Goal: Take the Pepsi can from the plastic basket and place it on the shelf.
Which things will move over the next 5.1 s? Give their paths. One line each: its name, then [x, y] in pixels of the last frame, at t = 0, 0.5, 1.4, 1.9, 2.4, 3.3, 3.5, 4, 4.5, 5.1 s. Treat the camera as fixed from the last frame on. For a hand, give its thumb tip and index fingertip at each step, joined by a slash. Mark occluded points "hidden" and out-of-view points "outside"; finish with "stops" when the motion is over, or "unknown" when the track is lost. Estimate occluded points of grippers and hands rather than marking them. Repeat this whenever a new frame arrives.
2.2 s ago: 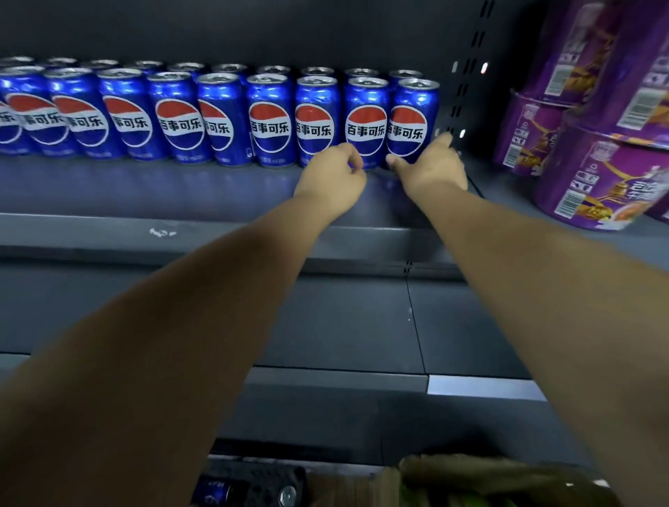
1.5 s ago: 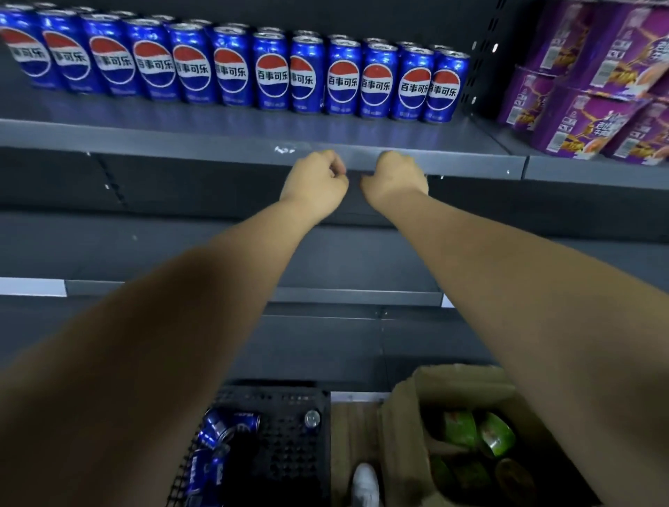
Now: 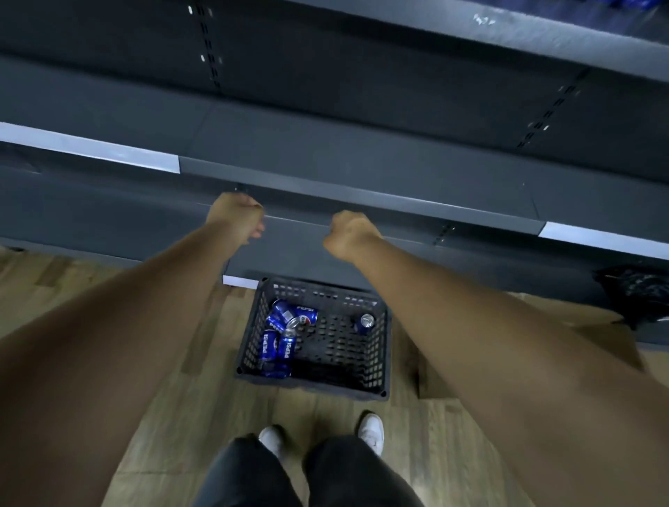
blue Pepsi can: [286, 346] [286, 346] [286, 346] [286, 346] [286, 346] [296, 347] [292, 346] [295, 347] [308, 352] [325, 313]
left hand: [256, 207]/[265, 211] [231, 289]/[235, 293] [268, 366]/[267, 371] [282, 351]/[284, 357] [278, 328]/[280, 333] [283, 331]/[287, 337] [282, 332]/[285, 338] [295, 336]/[296, 342] [289, 339]/[289, 347] [305, 301]/[306, 304]
right hand: [337, 238]/[335, 239] [311, 279]/[308, 283] [321, 357]/[317, 356] [304, 357]/[300, 361] [304, 330]/[301, 336] [305, 326]/[299, 335] [297, 333]/[299, 338] [293, 331]/[302, 331] [307, 338]/[316, 341] [312, 293]/[329, 288]

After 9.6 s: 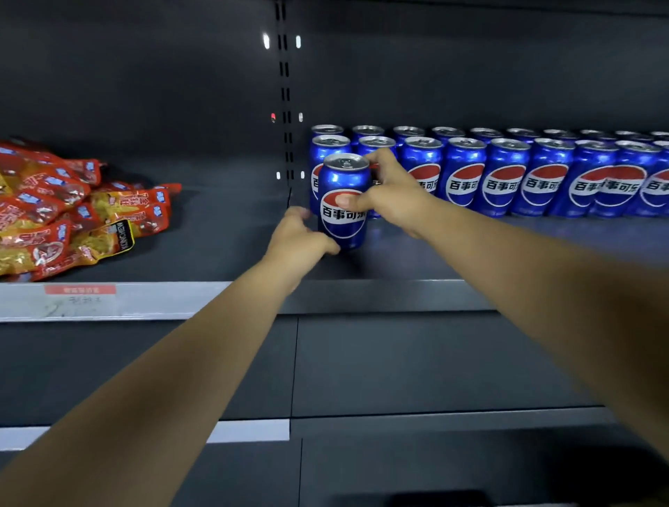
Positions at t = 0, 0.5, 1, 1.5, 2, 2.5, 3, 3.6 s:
blue Pepsi can: [344, 202] [335, 195] [336, 193] [334, 190] [334, 195] [334, 195] hidden hidden
left hand: [337, 244]/[315, 208] [329, 242]/[325, 213] [335, 240]/[327, 212] [329, 240]/[321, 214] [389, 289]/[371, 262] [521, 493]/[471, 430] outside outside
right hand: [329, 204]/[350, 169] [329, 198]/[350, 157] [326, 227]/[348, 193] [327, 222]/[352, 200] [426, 284]/[436, 251] [541, 497]/[516, 429] outside outside

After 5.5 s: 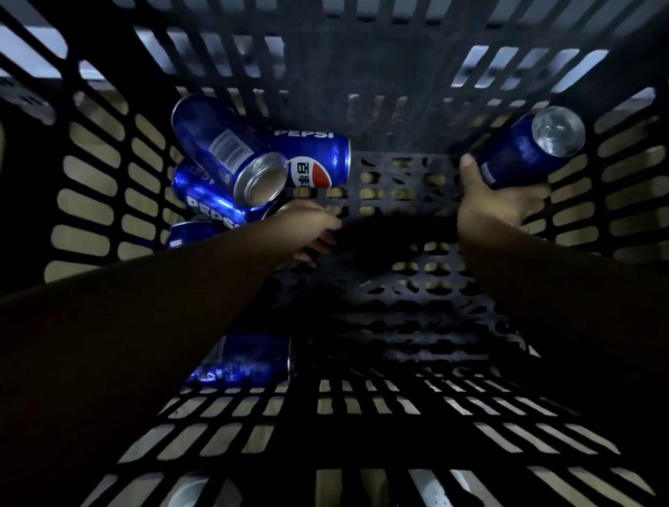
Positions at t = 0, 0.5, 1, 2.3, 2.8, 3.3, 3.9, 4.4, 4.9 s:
left hand: [342, 222]/[341, 225] [339, 230]/[340, 235] [333, 238]/[339, 253] unknown

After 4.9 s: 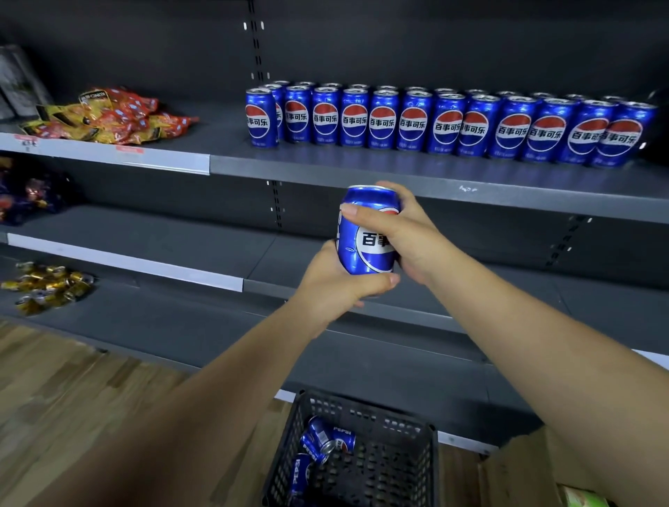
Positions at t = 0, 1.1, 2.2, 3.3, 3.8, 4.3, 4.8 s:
blue Pepsi can: [368, 235] [306, 159] [289, 125] [298, 124] [300, 123] [289, 120] [289, 120]
left hand: [398, 277]/[383, 253] [282, 207]/[282, 205] [262, 144]/[253, 130] [267, 133]/[257, 127] [268, 134]/[258, 127] [262, 146]/[258, 130] [306, 193]/[299, 172]
right hand: [343, 208]/[367, 186] [285, 174]/[309, 158] [274, 142]/[300, 128] [284, 140]/[315, 115] [287, 141]/[317, 117] [279, 148]/[309, 124] [311, 193]/[335, 176]

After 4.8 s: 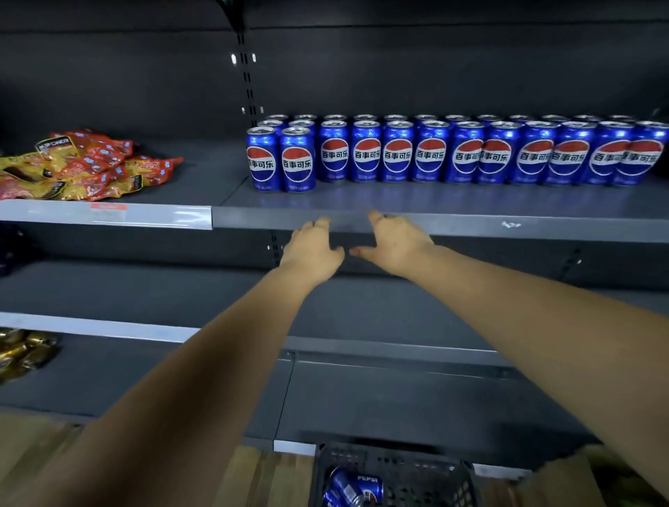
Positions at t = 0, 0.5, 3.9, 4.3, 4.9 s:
left hand: [340, 246]/[325, 221] [368, 325]/[357, 294] unknown
right hand: [349, 248]/[370, 223] [388, 324]/[398, 293] unknown

